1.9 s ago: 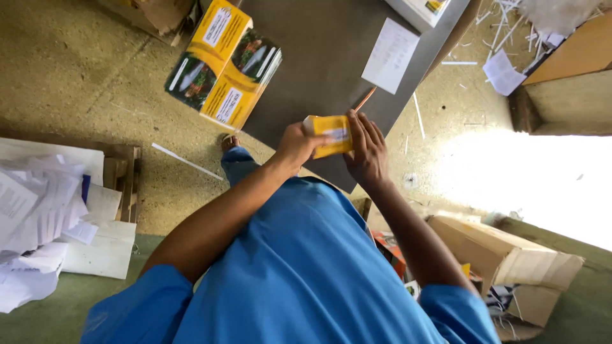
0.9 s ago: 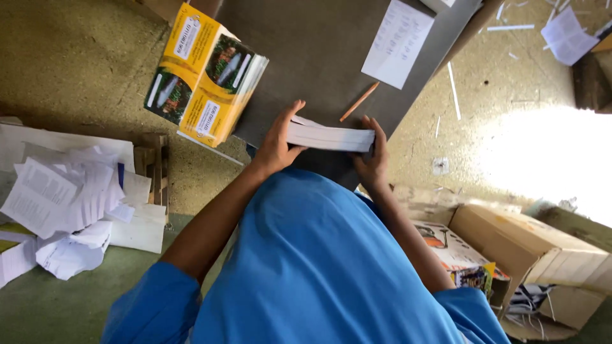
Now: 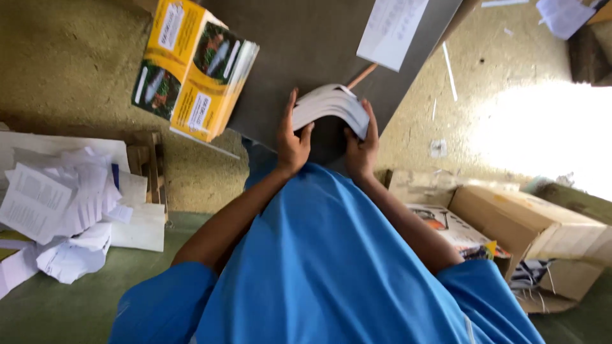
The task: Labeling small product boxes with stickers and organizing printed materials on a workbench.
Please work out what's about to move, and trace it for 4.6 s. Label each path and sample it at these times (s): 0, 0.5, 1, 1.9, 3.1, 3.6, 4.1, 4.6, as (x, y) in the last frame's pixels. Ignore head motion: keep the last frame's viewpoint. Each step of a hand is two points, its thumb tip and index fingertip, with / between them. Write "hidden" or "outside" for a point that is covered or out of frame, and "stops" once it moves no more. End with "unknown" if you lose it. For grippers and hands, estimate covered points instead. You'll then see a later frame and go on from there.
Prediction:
stack of yellow printed cards: (331, 105) (336, 134) (329, 131) (314, 133) (321, 122) (319, 125) (314, 146) (330, 142)
left hand: (313, 120)/(294, 93) (319, 149)/(300, 137) (311, 143)/(292, 129) (288, 139)/(289, 117) (300, 130)/(282, 104) (288, 136)/(294, 110) (315, 146)/(312, 131) (320, 165)/(305, 141)
right hand: (346, 128)/(369, 102) (359, 130)/(372, 114) (350, 126)/(363, 106) (334, 150)/(332, 122) (339, 132)/(361, 108) (337, 138)/(352, 117) (317, 162)/(317, 144) (341, 153)/(358, 123)

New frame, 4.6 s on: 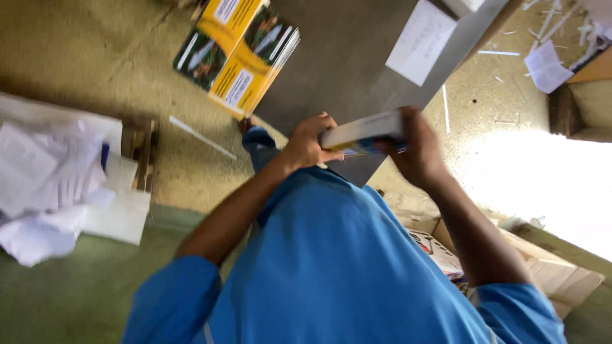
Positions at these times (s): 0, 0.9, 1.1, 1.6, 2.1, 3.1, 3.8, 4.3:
stack of yellow printed cards: (363, 134) (368, 121) (371, 122) (362, 122) (374, 131) (385, 128) (377, 121) (373, 124)
left hand: (345, 157)/(336, 131) (344, 129)/(329, 124) (337, 135)/(327, 130) (346, 127)/(330, 122) (358, 133)/(345, 127) (361, 124)/(350, 114) (361, 122)/(347, 112) (356, 119)/(343, 107)
right hand: (377, 144)/(398, 116) (362, 140)/(378, 118) (348, 149)/(355, 127) (399, 135)/(399, 123) (397, 140)/(409, 144) (352, 127)/(375, 110) (392, 139)/(412, 132) (414, 126)/(430, 112)

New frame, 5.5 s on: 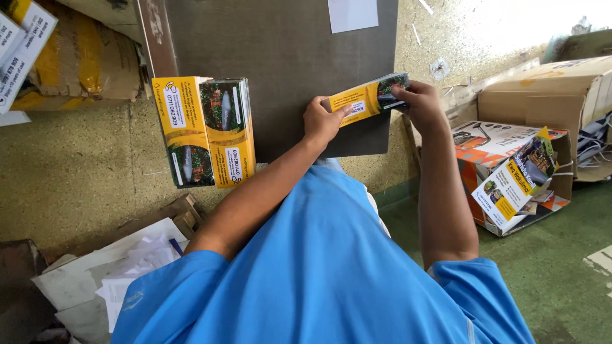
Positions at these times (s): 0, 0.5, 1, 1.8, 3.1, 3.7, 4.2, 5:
stack of yellow printed cards: (365, 100) (367, 99) (364, 101) (371, 97) (342, 90) (350, 90) (361, 86) (362, 90)
left hand: (349, 108)/(331, 102) (351, 107)/(332, 101) (348, 111)/(330, 106) (343, 108)/(329, 101) (374, 93)/(375, 82) (379, 91)/(379, 81) (390, 79)/(381, 75) (395, 85)/(379, 82)
right hand: (391, 89)/(395, 84) (361, 119)/(372, 98) (389, 90)/(420, 74) (309, 147)/(309, 122) (376, 96)/(390, 93) (385, 93)/(393, 103) (378, 104)/(383, 102) (387, 105)/(396, 105)

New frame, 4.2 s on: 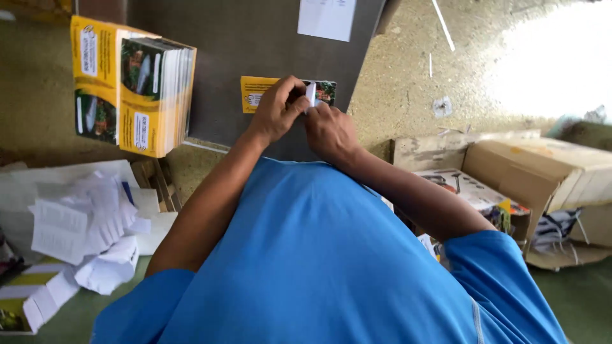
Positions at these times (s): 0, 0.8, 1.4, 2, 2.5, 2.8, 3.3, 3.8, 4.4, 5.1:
right hand: (306, 120)/(314, 120) (312, 123)/(322, 127) (311, 122)/(326, 128) (309, 124)/(320, 128) stops

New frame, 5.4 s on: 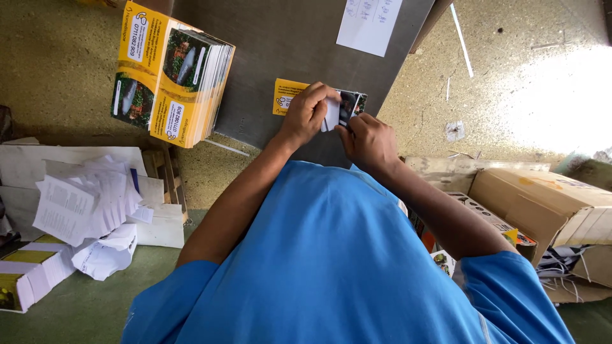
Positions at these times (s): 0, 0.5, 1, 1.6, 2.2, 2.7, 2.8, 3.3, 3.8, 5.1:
left hand: (325, 98)/(340, 99) (343, 108)/(335, 100) (328, 100)/(338, 85) (341, 105)/(335, 99) (325, 97)/(337, 103) (343, 105)/(335, 103) (342, 104)/(334, 101) (327, 96)/(338, 100) (340, 104)/(336, 102) (341, 102)/(336, 100)

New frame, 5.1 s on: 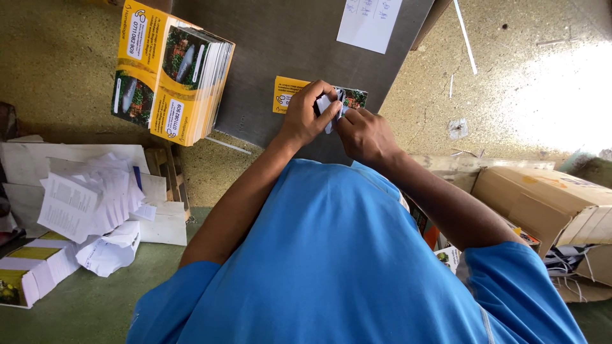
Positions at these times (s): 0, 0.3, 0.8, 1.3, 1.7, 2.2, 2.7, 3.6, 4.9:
stack of yellow printed cards: (319, 100) (320, 101) (320, 102) (320, 101) (320, 100) (321, 101) (320, 101) (319, 99) outside
left hand: (340, 101)/(335, 98) (336, 99)/(334, 96) (331, 102)/(345, 77) (333, 100)/(337, 102) (345, 104)/(338, 101) (340, 103)/(338, 94) (346, 104)/(339, 98) (336, 102)/(333, 80) (298, 6)/(301, 4)
right hand: (339, 126)/(346, 132) (339, 127)/(346, 133) (347, 121)/(359, 133) (340, 124)/(352, 132) (341, 122)/(349, 128) (341, 124)/(351, 131) (340, 123)/(348, 129) (339, 129)/(360, 135) outside

